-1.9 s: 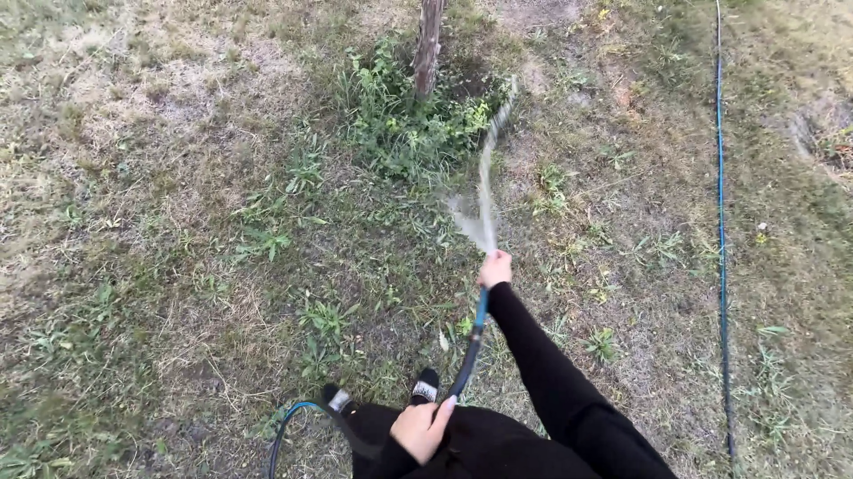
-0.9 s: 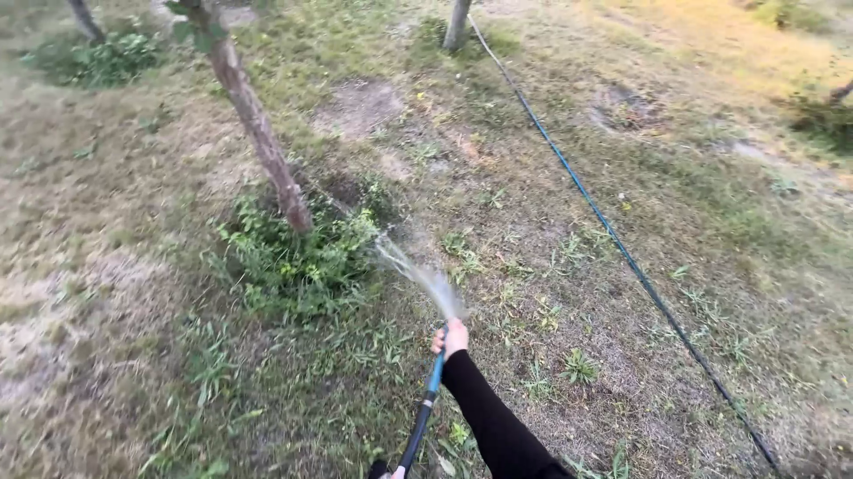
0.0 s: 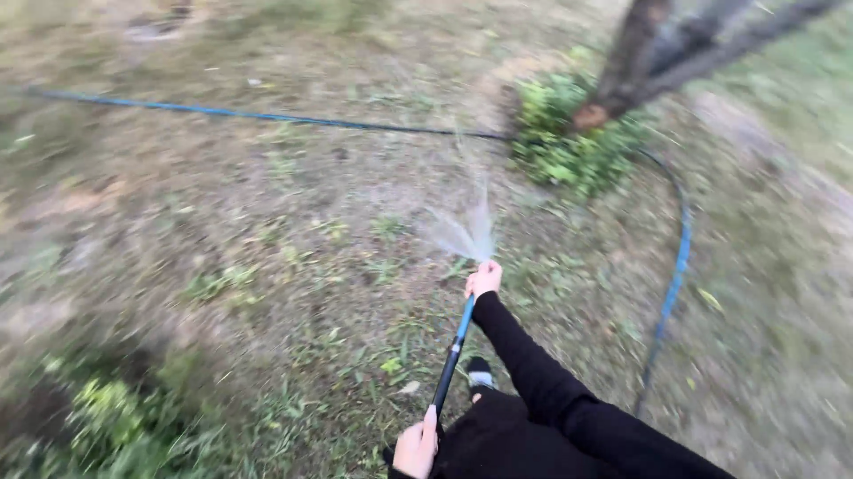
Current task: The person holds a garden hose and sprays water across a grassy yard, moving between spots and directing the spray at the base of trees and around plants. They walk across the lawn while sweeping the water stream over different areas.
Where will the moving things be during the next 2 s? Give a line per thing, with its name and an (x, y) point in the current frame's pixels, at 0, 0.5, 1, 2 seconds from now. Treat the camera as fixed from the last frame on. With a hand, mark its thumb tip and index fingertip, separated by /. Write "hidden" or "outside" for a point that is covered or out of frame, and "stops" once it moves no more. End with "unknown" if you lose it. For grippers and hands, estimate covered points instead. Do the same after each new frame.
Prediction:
blue and black garden hose: (456, 346) (498, 316) (505, 296) (443, 187)
left hand: (430, 410)/(434, 442) (482, 372)/(483, 406) (498, 355)/(497, 379) (418, 214)/(420, 237)
right hand: (484, 259)/(484, 261) (519, 241)/(520, 242) (517, 220)/(516, 223) (467, 139)/(465, 145)

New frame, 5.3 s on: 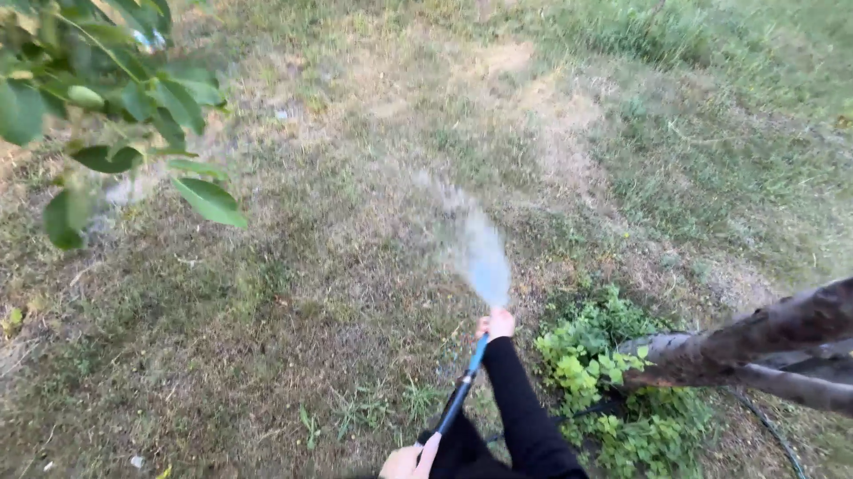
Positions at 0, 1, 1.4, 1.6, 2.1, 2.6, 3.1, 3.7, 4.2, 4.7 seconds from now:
blue and black garden hose: (468, 378) (388, 265) (423, 252) (424, 235) (467, 186) (471, 145) (497, 131) (515, 70) (547, 58) (505, 48)
left hand: (437, 465)/(432, 474) (349, 285)/(341, 310) (374, 255)/(363, 277) (381, 238)/(371, 260) (432, 188)/(423, 207) (449, 147)/(443, 164) (469, 122)/(460, 138) (488, 52)/(478, 69) (520, 23)/(509, 40) (490, 30)/(486, 43)
right hand: (495, 306)/(495, 309) (426, 229)/(424, 233) (474, 226)/(475, 232) (473, 207)/(473, 211) (513, 164)/(512, 169) (499, 124)/(496, 128) (532, 122)/(530, 126) (556, 71)/(549, 72) (588, 72)/(583, 75) (520, 50)/(520, 53)

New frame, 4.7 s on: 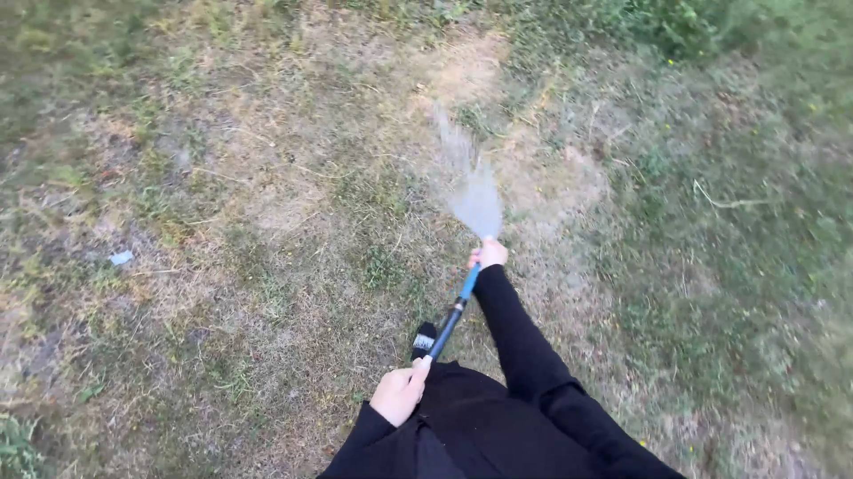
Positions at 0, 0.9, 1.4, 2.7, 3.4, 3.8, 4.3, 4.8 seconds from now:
blue and black garden hose: (458, 305) (390, 298) (375, 309) (355, 312) (345, 332) (347, 322) (549, 232) (585, 212)
left hand: (424, 361)/(418, 396) (380, 366)/(390, 399) (372, 378)/(383, 412) (365, 391)/(380, 412) (364, 409)/(378, 432) (362, 401)/(376, 418) (499, 258)/(487, 281) (553, 224)/(534, 249)
right hand: (487, 236)/(487, 240) (387, 221)/(385, 224) (366, 242)/(365, 247) (332, 223)/(333, 216) (316, 250)/(327, 244) (318, 238)/(330, 235) (613, 180)/(625, 192) (629, 169)/(630, 179)

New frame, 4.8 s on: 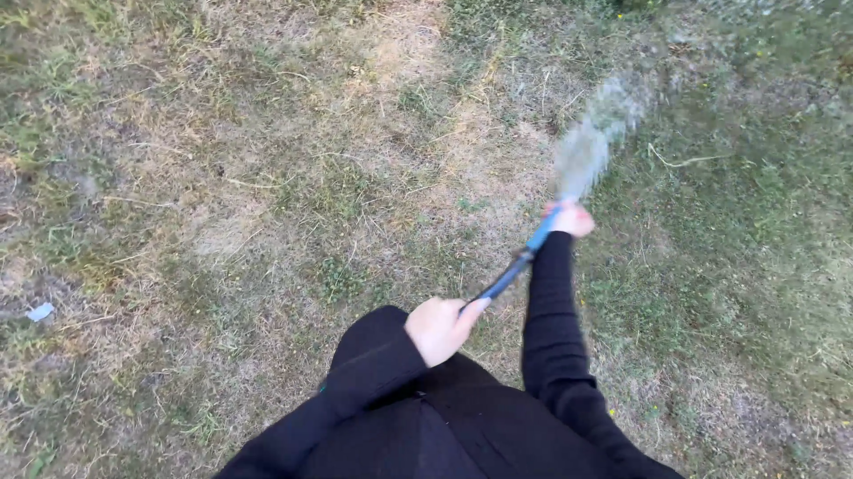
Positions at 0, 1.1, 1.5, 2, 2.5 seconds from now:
blue and black garden hose: (525, 255) (350, 181) (309, 194) (338, 158) (348, 184)
left hand: (484, 304)/(468, 327) (315, 234)/(320, 265) (309, 256)/(322, 281) (323, 214)/(337, 242) (357, 239)/(373, 261)
right hand: (571, 188)/(573, 197) (378, 107)/(385, 107) (294, 116)/(293, 119) (339, 81)/(339, 86) (323, 116)/(323, 121)

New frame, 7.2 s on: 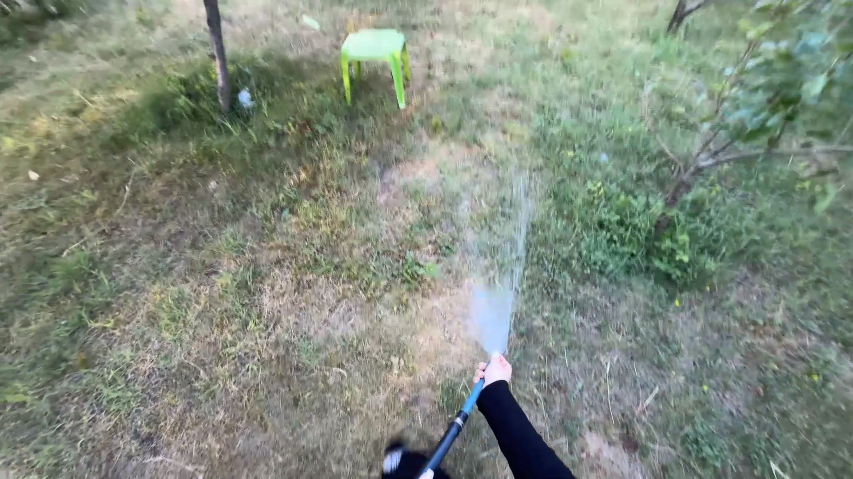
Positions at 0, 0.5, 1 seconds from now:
blue and black garden hose: (460, 419) (447, 369) (417, 334)
right hand: (497, 353)/(492, 358) (481, 316)/(476, 321) (443, 283)/(440, 287)

